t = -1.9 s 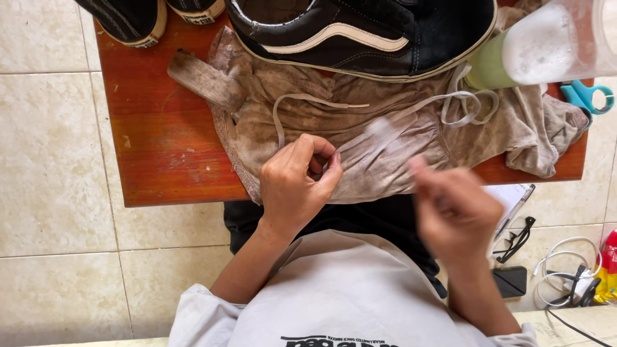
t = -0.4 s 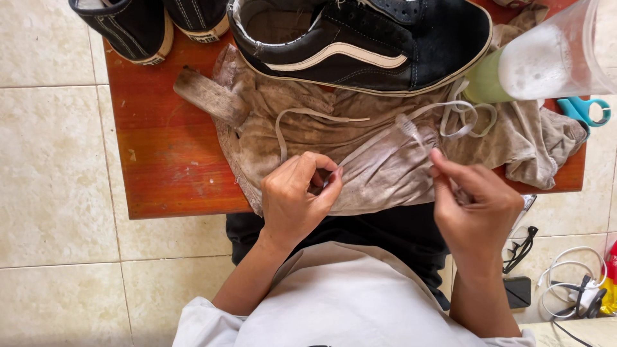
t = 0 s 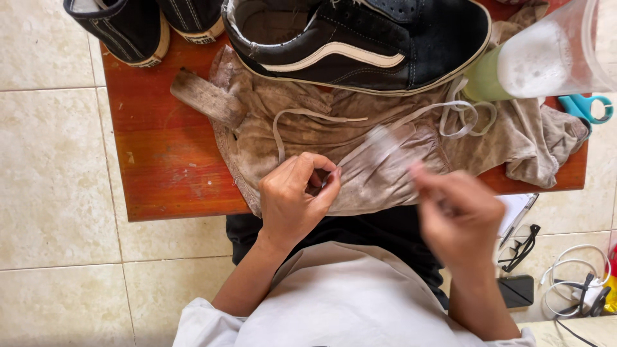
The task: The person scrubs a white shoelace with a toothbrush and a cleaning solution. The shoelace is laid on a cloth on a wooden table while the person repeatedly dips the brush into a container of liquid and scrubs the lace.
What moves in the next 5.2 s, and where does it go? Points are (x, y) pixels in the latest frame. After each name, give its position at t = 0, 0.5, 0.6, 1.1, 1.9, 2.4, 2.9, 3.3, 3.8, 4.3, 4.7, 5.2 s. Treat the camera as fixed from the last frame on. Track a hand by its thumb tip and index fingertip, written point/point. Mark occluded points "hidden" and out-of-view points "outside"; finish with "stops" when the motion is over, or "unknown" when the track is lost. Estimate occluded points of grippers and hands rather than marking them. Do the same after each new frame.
clear plastic toothbrush: (412, 170) (426, 155) (393, 183) (440, 152) (387, 195) (446, 164) (414, 184) (398, 187) (414, 175) (397, 189) (403, 183) (426, 168)
white shoelace: (371, 141) (370, 140) (373, 139) (369, 140) (383, 163) (382, 154) (398, 147) (384, 145) (377, 151) (381, 146) (380, 147) (375, 148)
left hand: (332, 167)/(327, 172) (334, 166)/(328, 171) (332, 167)/(329, 172) (327, 164)/(330, 167) (339, 174)/(340, 176) (340, 165)/(337, 153) (360, 165)/(362, 150) (346, 175)/(346, 158) (341, 179)/(341, 178) (344, 167)/(340, 177) (350, 169)/(344, 175) (337, 176)/(344, 168)
right hand: (408, 187)/(406, 179) (430, 167)/(431, 153) (398, 196)/(392, 186) (439, 163)/(446, 149) (394, 203)/(390, 193) (445, 171)/(452, 158) (414, 196)/(419, 183) (399, 199)/(401, 187) (416, 184)/(415, 173) (398, 203)/(398, 193) (405, 195)/(397, 187) (426, 178)/(426, 178)

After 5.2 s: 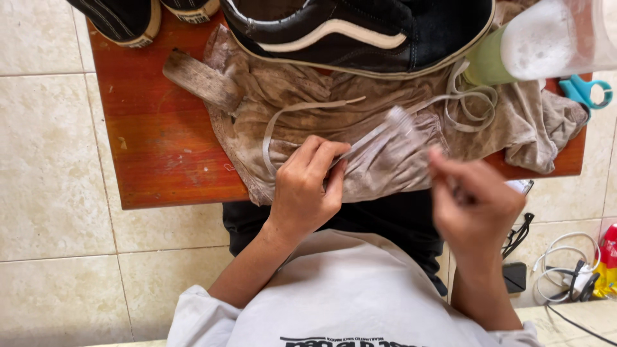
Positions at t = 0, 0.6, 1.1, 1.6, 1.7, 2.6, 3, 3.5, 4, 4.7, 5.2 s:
clear plastic toothbrush: (429, 151) (444, 142) (403, 168) (407, 162) (399, 170) (394, 174) (411, 157) (401, 165) (425, 157) (402, 167) (437, 147)
white shoelace: (378, 130) (379, 126) (380, 125) (385, 120) (383, 121) (382, 121) (386, 117) (383, 121) (376, 117) (384, 118) (390, 127)
left hand: (339, 160)/(346, 151) (333, 157)/(341, 160) (336, 157)/(340, 161) (339, 155)/(342, 157) (339, 154)/(342, 156) (340, 154)/(341, 155) (346, 143)/(339, 150) (356, 152)/(347, 155) (342, 159)/(347, 140) (359, 157)/(356, 157) (353, 150)/(350, 148)
right hand: (428, 161)/(429, 161) (441, 148)/(448, 138) (406, 178)/(403, 170) (412, 172)/(408, 165) (402, 182)/(397, 176) (402, 189)/(396, 173) (417, 172)/(408, 166) (409, 171)/(402, 164) (426, 167)/(433, 162) (409, 179)/(404, 162) (438, 153)/(442, 142)

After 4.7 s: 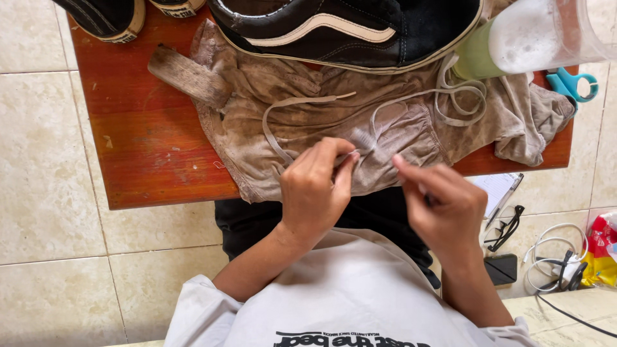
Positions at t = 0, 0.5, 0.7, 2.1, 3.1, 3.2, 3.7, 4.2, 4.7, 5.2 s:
clear plastic toothbrush: (395, 162) (429, 142) (395, 162) (561, 163) outside outside outside (432, 175) (403, 170) (405, 166)
white shoelace: (376, 114) (382, 123) (383, 122) (395, 104) (479, 39) (476, 43) (437, 82) (384, 108) (375, 125) (356, 132)
left hand: (352, 153)/(349, 153) (346, 146)/(343, 144) (341, 148)/(342, 144) (349, 150)/(352, 147) (486, 71)/(556, 35) (487, 79)/(551, 37) (427, 123)/(429, 100) (333, 146)/(335, 144) (322, 161)/(318, 143) (279, 149)/(279, 130)
right hand: (402, 175)/(397, 158) (430, 148)/(434, 136) (400, 175)/(396, 163) (538, 159)/(585, 154) outside (603, 4)/outside outside (464, 216)/(455, 210) (415, 179)/(408, 174) (415, 173)/(411, 164)

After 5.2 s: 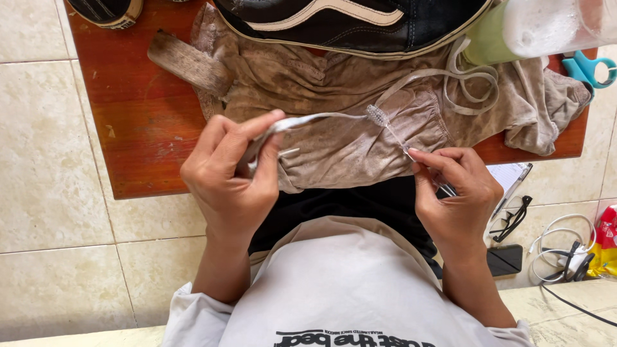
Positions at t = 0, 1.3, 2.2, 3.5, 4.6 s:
clear plastic toothbrush: (408, 152) (421, 145) (396, 151) (433, 123) (393, 152)
white shoelace: (357, 117) (377, 116) (381, 105) stops
left hand: (277, 134)/(277, 114) (349, 135)/(347, 131) (333, 139)/(341, 135) (313, 145)/(331, 135) (324, 140)/(334, 140)
right hand: (418, 159)/(414, 151) (425, 153)/(420, 143) (408, 159)/(405, 151) (433, 141)/(434, 126) (408, 156)/(405, 146)

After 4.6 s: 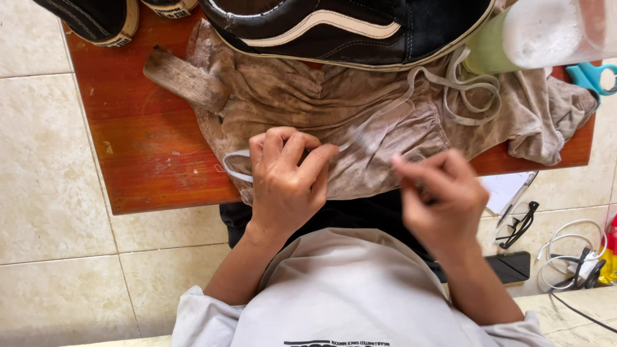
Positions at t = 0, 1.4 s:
clear plastic toothbrush: (394, 162) (406, 156)
left hand: (323, 151)/(333, 151) (332, 143)/(337, 139)

